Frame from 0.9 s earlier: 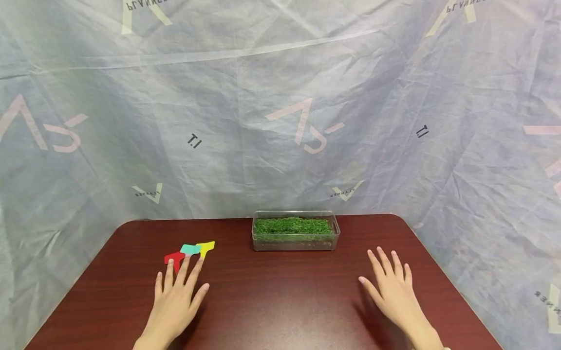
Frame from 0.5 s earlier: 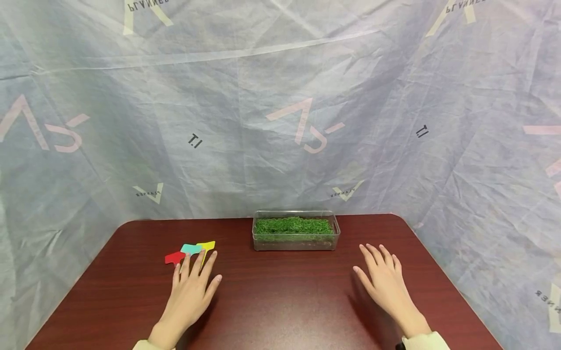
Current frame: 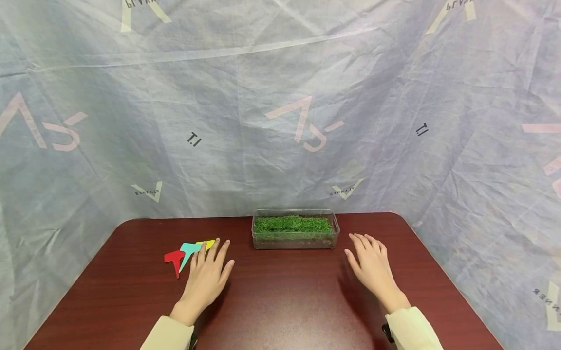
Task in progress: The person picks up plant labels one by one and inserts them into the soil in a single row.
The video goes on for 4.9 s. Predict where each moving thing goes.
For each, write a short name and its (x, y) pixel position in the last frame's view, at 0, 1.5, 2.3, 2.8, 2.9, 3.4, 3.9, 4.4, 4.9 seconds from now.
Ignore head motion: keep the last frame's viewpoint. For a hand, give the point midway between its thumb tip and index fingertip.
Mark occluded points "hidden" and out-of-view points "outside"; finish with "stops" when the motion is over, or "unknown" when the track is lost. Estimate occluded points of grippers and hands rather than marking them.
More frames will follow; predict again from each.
clear rectangular planter with green grass: (295, 228) (295, 228) (294, 228) (294, 228) (294, 229) (293, 232) (292, 237) (290, 244) (289, 251)
left hand: (231, 252) (254, 225) (257, 225) (257, 227) (256, 227) (255, 232) (253, 237) (249, 245) (247, 254)
right hand: (349, 244) (337, 224) (337, 224) (337, 224) (337, 224) (337, 228) (337, 233) (335, 242) (336, 249)

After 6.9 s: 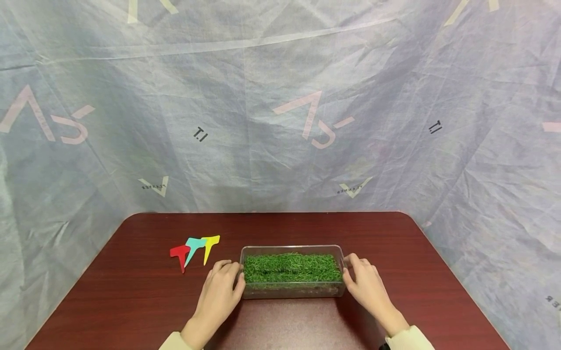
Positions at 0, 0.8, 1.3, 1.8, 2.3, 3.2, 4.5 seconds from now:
yellow T-shaped plant label: (209, 243) (209, 243) (209, 243) (209, 243) (213, 241) (216, 243) (225, 247)
left hand: (244, 273) (231, 255) (216, 250) (210, 243) (210, 243) (214, 247) (222, 243)
right hand: (345, 267) (341, 252) stops

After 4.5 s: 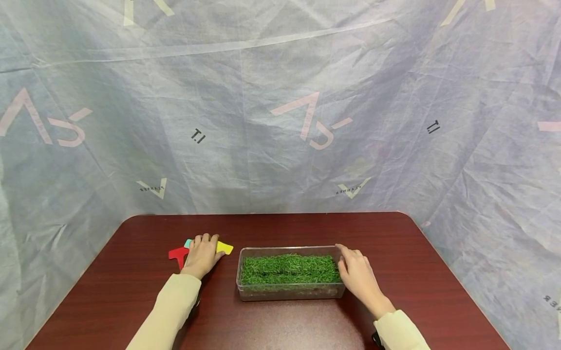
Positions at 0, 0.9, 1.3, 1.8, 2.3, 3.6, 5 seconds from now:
yellow T-shaped plant label: (224, 249) (221, 250) (222, 250) (223, 246) (225, 238) (254, 226) (298, 238)
left hand: (221, 245) (219, 245) (219, 243) (219, 239) (221, 234) (248, 225) (291, 238)

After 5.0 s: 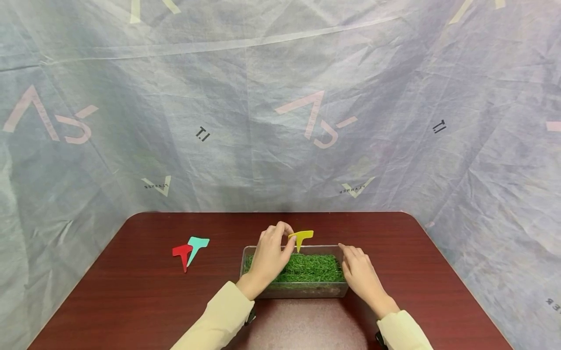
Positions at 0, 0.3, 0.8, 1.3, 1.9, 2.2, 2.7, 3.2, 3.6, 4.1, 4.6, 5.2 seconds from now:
yellow T-shaped plant label: (302, 237) (311, 245) (321, 252) (328, 258) stops
left hand: (295, 237) (305, 244) (315, 251) (322, 257) stops

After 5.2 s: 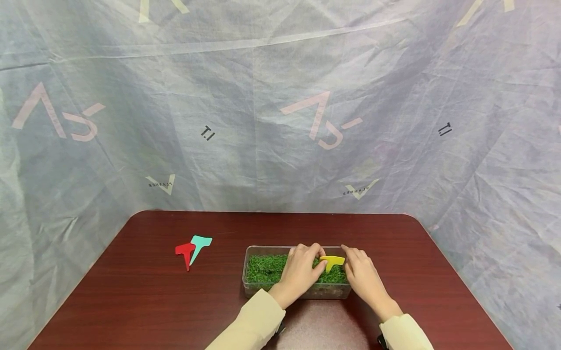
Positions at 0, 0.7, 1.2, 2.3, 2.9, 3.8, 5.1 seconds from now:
left hand: (326, 261) (309, 251) (276, 242) (208, 238) (200, 238) stops

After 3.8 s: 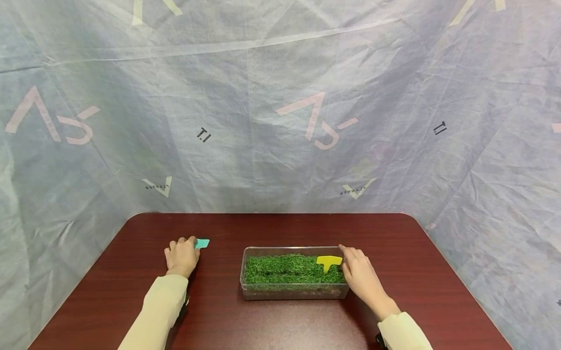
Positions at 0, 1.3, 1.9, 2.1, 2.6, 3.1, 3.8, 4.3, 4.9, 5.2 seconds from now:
teal T-shaped plant label: (201, 244) (200, 247) (201, 249) (202, 247) (210, 241) (217, 233) (231, 227) (249, 221) (269, 227) (282, 237)
left hand: (197, 245) (198, 244) (197, 243) (198, 241) (204, 234) (211, 228) (226, 224) (243, 220) (264, 226) (277, 235)

